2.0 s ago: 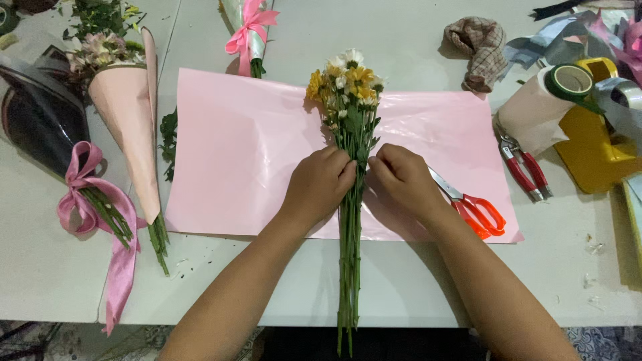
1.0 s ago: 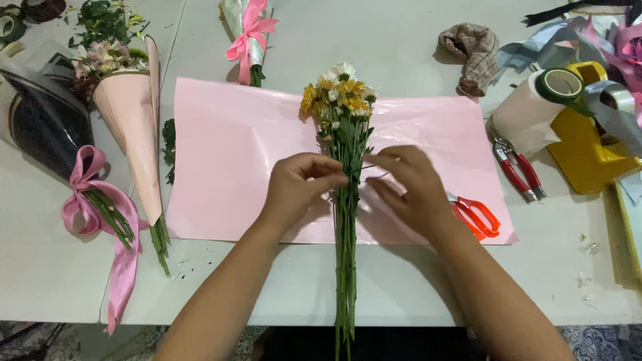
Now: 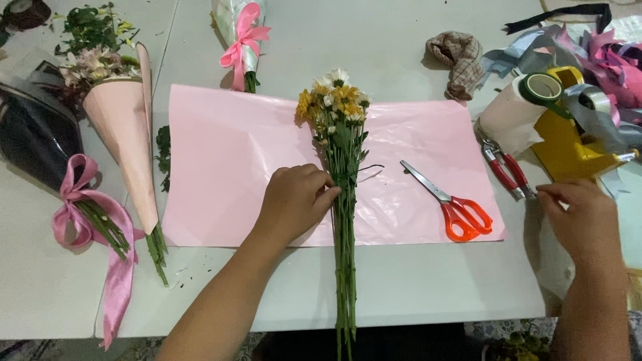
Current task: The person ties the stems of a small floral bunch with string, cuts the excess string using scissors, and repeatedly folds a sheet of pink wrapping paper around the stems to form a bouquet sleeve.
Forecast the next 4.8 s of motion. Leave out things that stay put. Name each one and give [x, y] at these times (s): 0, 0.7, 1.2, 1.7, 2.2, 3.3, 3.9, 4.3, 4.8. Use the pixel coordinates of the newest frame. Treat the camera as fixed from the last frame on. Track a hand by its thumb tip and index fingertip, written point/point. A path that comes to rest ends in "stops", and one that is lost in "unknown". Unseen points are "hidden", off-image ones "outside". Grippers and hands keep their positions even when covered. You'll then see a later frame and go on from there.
dark green string: [361, 168] [357, 170] [346, 176] [345, 166] [351, 165] [345, 164] [340, 169] stops
left hand: [337, 190]/[328, 192] [352, 170]/[356, 179] [357, 182]/[363, 168] [342, 162]/[350, 164] [351, 167]/[352, 161] [350, 175]/[355, 171] [328, 171]/[334, 165] [314, 179]/[317, 181] [314, 175]/[314, 176]
right hand: [543, 195]/[540, 190] [367, 175]/[362, 170] [356, 175]/[355, 168] [350, 169]/[344, 158] [353, 170]/[354, 170] [351, 170]/[345, 167] [355, 169]/[350, 171] [362, 178]/[358, 183] [366, 165]/[364, 167]

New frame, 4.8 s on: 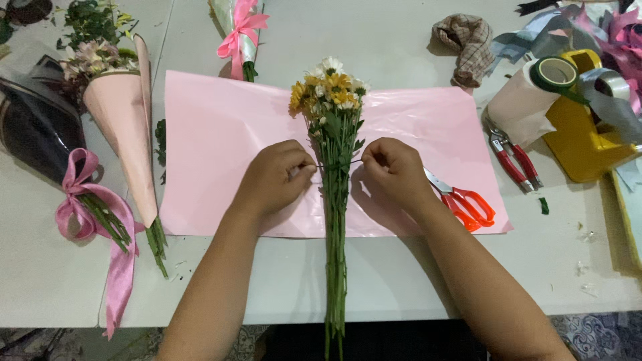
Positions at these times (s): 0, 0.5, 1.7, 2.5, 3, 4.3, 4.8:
orange-handled scissors: [453, 195] [453, 195] [451, 196] [441, 192] [394, 182] [477, 186] [477, 186]
left hand: [313, 168]/[314, 169] [340, 164]/[348, 163] [333, 157]/[332, 166] [332, 160]/[339, 155] [339, 159]/[338, 157] [387, 223]/[393, 215] [348, 176]/[319, 191]
right hand: [367, 157]/[365, 159] [360, 157]/[358, 159] [461, 208]/[478, 206] [451, 229]/[451, 188] [410, 200]/[408, 178] [385, 230]/[378, 223] [562, 217]/[560, 196]

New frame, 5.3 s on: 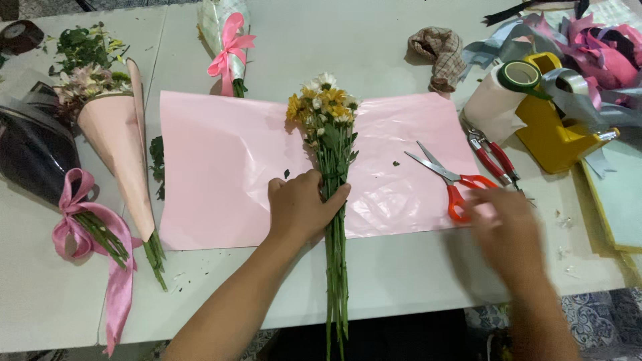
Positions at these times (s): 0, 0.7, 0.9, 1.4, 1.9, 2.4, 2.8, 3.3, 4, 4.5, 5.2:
yellow and white flower bunch: [333, 178] [372, 177] stops
orange-handled scissors: [454, 180] [454, 180] [463, 177] [461, 168] [464, 164] [464, 164] [464, 164] [464, 164] [464, 164] [478, 185] [521, 179]
left hand: [347, 186]/[317, 202] [350, 199]/[340, 173] [362, 211]/[341, 174] [350, 201]/[335, 168] [310, 169]/[310, 171] [353, 194]/[351, 181] [377, 213]/[365, 195] [375, 219]/[369, 199] [348, 225]/[327, 166] stops
right hand: [468, 207]/[470, 197] [397, 195]/[396, 179] [447, 187]/[457, 160] [452, 174]/[459, 153] [410, 170]/[402, 166] [375, 196]/[371, 188] [382, 208]/[390, 196] [525, 175]/[530, 166] [409, 195]/[417, 175] [470, 208]/[480, 166] [506, 168]/[515, 157]

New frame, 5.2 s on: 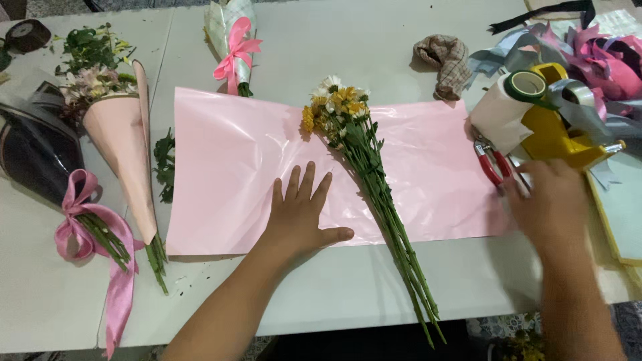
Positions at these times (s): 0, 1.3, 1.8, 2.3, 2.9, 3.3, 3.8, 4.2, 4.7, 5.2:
yellow and white flower bunch: [372, 179] [482, 135] [490, 133] [538, 113] [567, 105] [564, 105] [521, 105] [524, 110] [487, 121] [429, 97]
pink wrapping paper sheet: [332, 173] [340, 176] [301, 150] [411, 171] [346, 182] [323, 205] [327, 217] [329, 216] [348, 216] [340, 222]
orange-handled scissors: [527, 191] [557, 210] stops
left hand: [352, 234]/[329, 174] [227, 156]/[244, 154] [225, 24]/outside [343, 166]/[344, 163] [331, 124]/[315, 85] [312, 158]/[307, 125] [309, 161]/[309, 136] [328, 141]/[336, 139] [372, 154]/[383, 131] [359, 206]/[346, 163]
right hand: [511, 178]/[520, 168] [472, 160]/[470, 148] [477, 156]/[478, 152] [508, 143]/[512, 136] [524, 141]/[538, 134] [520, 142]/[531, 133] [492, 152]/[502, 138] [497, 157]/[500, 136] [470, 151]/[471, 142] [435, 120]/[440, 96]

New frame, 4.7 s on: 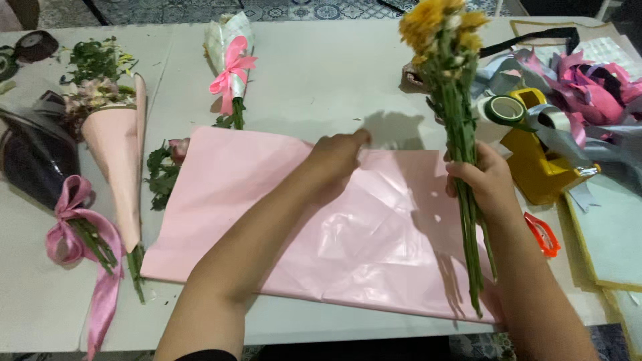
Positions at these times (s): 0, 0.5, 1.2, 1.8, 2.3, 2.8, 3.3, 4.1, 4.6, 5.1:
yellow and white flower bunch: [460, 138] [411, 114] [413, 120] [413, 120] [413, 120] [413, 120] [413, 120] [467, 84] [454, 92] [435, 133]
pink wrapping paper sheet: [331, 226] [320, 231] [323, 239] [336, 262] [301, 239] [301, 236] [301, 232] [299, 219] [278, 215] [348, 259]
left hand: [356, 167]/[368, 145] [338, 217]/[330, 174] [311, 217]/[310, 188] [339, 294]/[345, 240] [304, 281]/[295, 248] [281, 274]/[288, 245] [328, 292]/[329, 247] [310, 259]/[302, 219] [298, 248]/[272, 210] [342, 294]/[325, 242]
right hand: [448, 167]/[450, 158] [419, 135]/[423, 113] [463, 349]/[451, 274] [537, 279]/[507, 276] [374, 151]/[389, 155] [336, 188]/[346, 180] [357, 226]/[347, 187] [469, 110]/[483, 88] [451, 142]/[453, 136] [448, 181]/[454, 165]

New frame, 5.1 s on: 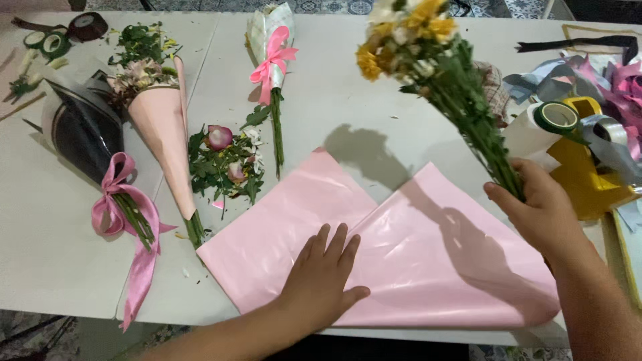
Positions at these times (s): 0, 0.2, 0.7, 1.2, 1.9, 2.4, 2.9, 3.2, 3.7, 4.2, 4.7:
yellow and white flower bunch: [481, 135] [479, 141] [432, 164] [418, 158] [448, 137] [448, 163] [439, 176] [419, 183] [380, 186] [386, 186] [392, 188]
pink wrapping paper sheet: [376, 256] [375, 259] [375, 259] [375, 259] [353, 206] [351, 198] [353, 204] [364, 198] [370, 184] stops
left hand: [367, 290]/[354, 237] [336, 214]/[328, 233] [259, 191]/[233, 152] [297, 239]/[302, 196] [358, 254]/[348, 204] [359, 243]/[339, 189] [348, 248]/[331, 194] [348, 241]/[339, 185] [354, 227]/[345, 173] [286, 187]/[276, 175] [251, 155]/[260, 144]
right hand: [489, 186]/[496, 170] [470, 208]/[471, 197] [425, 215]/[427, 207] [418, 201]/[416, 200] [443, 174]/[440, 173] [455, 214]/[450, 199] [443, 219]/[445, 207] [411, 240]/[422, 211] [376, 253]/[394, 209] [386, 213]/[401, 166] [385, 215]/[404, 168]

